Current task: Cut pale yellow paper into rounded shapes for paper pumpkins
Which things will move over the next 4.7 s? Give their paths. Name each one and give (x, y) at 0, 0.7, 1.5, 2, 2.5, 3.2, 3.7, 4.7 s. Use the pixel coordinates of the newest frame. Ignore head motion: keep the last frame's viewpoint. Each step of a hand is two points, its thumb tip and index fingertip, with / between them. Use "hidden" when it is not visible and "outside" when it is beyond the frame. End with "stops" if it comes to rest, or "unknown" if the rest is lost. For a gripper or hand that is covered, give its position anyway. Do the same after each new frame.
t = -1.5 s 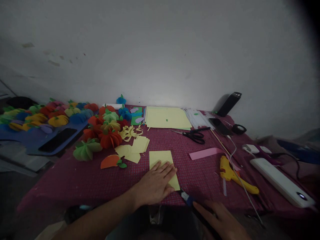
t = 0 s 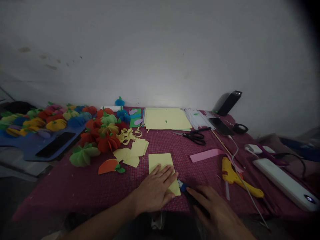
blue and black utility knife: (190, 193) (192, 192) (189, 184) (187, 179) (184, 176) (185, 175) (185, 171) (186, 165)
right hand: (200, 206)/(187, 190) (203, 205)/(190, 189) (199, 196)/(188, 182) (196, 191)/(186, 177) (192, 186)/(182, 172) (194, 186)/(184, 172) (191, 182)/(182, 169) (188, 174)/(182, 163)

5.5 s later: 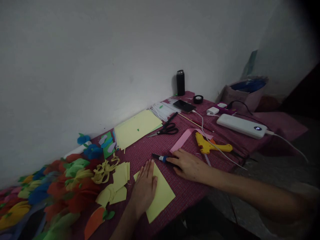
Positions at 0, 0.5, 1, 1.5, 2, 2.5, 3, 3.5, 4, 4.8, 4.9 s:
blue and black utility knife: (166, 160) (156, 143) (144, 131) stops
pale yellow paper sheet: (154, 189) (153, 190) (153, 191) (155, 190) (148, 155) (143, 160) (146, 167) (145, 163) (145, 163) (136, 161) (137, 159)
left hand: (156, 178)/(154, 162) (156, 178)/(154, 162) (134, 175)/(133, 160) (139, 180)/(140, 162) (133, 173)/(128, 160) (136, 167)/(131, 159) (143, 167)/(134, 156) (139, 165)/(137, 160) (136, 165)/(138, 167) (127, 166)/(129, 166) (130, 166)/(132, 163)
right hand: (175, 168)/(167, 162) (162, 145)/(157, 138) (149, 138)/(149, 135) (152, 170)/(150, 165) (154, 140)/(160, 142) (148, 149)/(157, 147) (143, 147)/(152, 153) (145, 139)/(151, 146) (146, 137)/(151, 144) (144, 154)/(146, 157) (143, 155)/(145, 158)

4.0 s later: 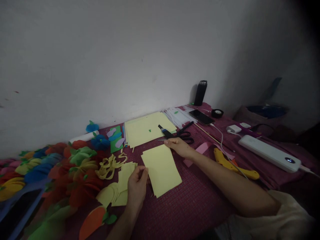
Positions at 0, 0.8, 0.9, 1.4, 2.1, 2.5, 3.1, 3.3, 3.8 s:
pale yellow paper sheet: (162, 169) (153, 165) (154, 163) (155, 168) (158, 173) (161, 176) stops
left hand: (148, 169)/(148, 171) (140, 167)/(141, 167) (143, 168)/(144, 165) (147, 170)/(151, 165) (145, 171)/(146, 162) (148, 172)/(151, 166) (147, 172)/(147, 176) (147, 173)/(147, 176) (144, 173)/(144, 171)
right hand: (165, 141)/(168, 149) (160, 159)/(160, 162) (160, 160)/(158, 163) (162, 160)/(163, 164) (166, 159)/(161, 160) (164, 161)/(160, 161) (167, 164)/(164, 164) (168, 164)/(164, 166) (165, 165)/(163, 167)

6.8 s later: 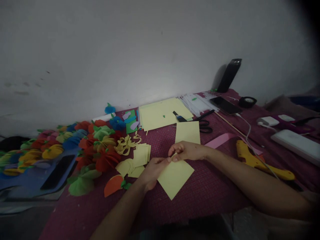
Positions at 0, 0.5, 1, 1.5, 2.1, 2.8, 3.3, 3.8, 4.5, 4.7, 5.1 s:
pale yellow paper sheet: (175, 177) (175, 177) (176, 174) (182, 158) (175, 170) (171, 173) (178, 171) (173, 155) (169, 151) stops
left hand: (171, 159)/(176, 166) (171, 158)/(174, 165) (171, 158)/(173, 165) (166, 156)/(168, 165) (168, 159)/(170, 165) (166, 162)/(166, 168) (168, 163)/(168, 169) (163, 155)/(164, 161) (164, 156)/(163, 156) (164, 156)/(163, 156) (161, 153)/(165, 152)
right hand: (173, 162)/(169, 158) (173, 161)/(171, 160) (172, 156)/(176, 159) (179, 143)/(182, 146) (172, 154)/(174, 158) (177, 144)/(179, 148) (175, 161)/(178, 163) (174, 146)/(176, 149) (176, 150)/(174, 152) (174, 151)/(173, 154) (173, 152)/(172, 154)

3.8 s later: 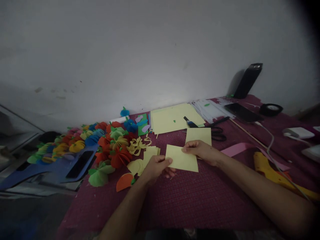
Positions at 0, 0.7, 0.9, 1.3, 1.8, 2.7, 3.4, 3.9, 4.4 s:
pale yellow paper sheet: (182, 159) (178, 154) (177, 156) (177, 155) (172, 152) (170, 147) (183, 193) (190, 187) (189, 186)
left hand: (172, 158)/(173, 165) (172, 159)/(171, 159) (173, 159)/(172, 160) (170, 156)/(174, 155) (172, 157)/(176, 160) (172, 157)/(177, 163) (183, 176)/(183, 181) (181, 173)/(181, 179) (180, 172)/(180, 179)
right hand: (183, 151)/(185, 154) (185, 154)/(183, 156) (183, 156)/(182, 158) (182, 156)/(181, 158) (180, 156)/(184, 161) (182, 151)/(183, 156) (185, 178)/(192, 180) (184, 170)/(188, 174) (192, 163)/(195, 167)

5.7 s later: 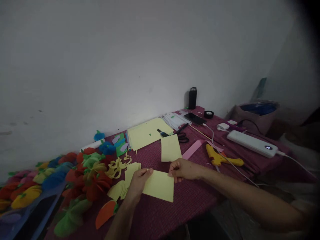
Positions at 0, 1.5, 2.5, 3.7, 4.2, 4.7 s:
pale yellow paper sheet: (159, 185) (180, 230) (184, 226) (164, 174) (166, 177) (167, 180)
pale yellow paper sheet: (171, 148) (171, 148) (171, 148) (171, 148) (171, 147) (162, 152)
left hand: (153, 168)/(153, 176) (180, 212)/(170, 223) (171, 207)/(168, 219) (152, 166)/(145, 159) unknown
right hand: (168, 176)/(171, 180) (187, 213)/(185, 216) (199, 215)/(196, 212) (174, 174)/(176, 180) (180, 149)/(178, 148) (162, 149)/(159, 147)

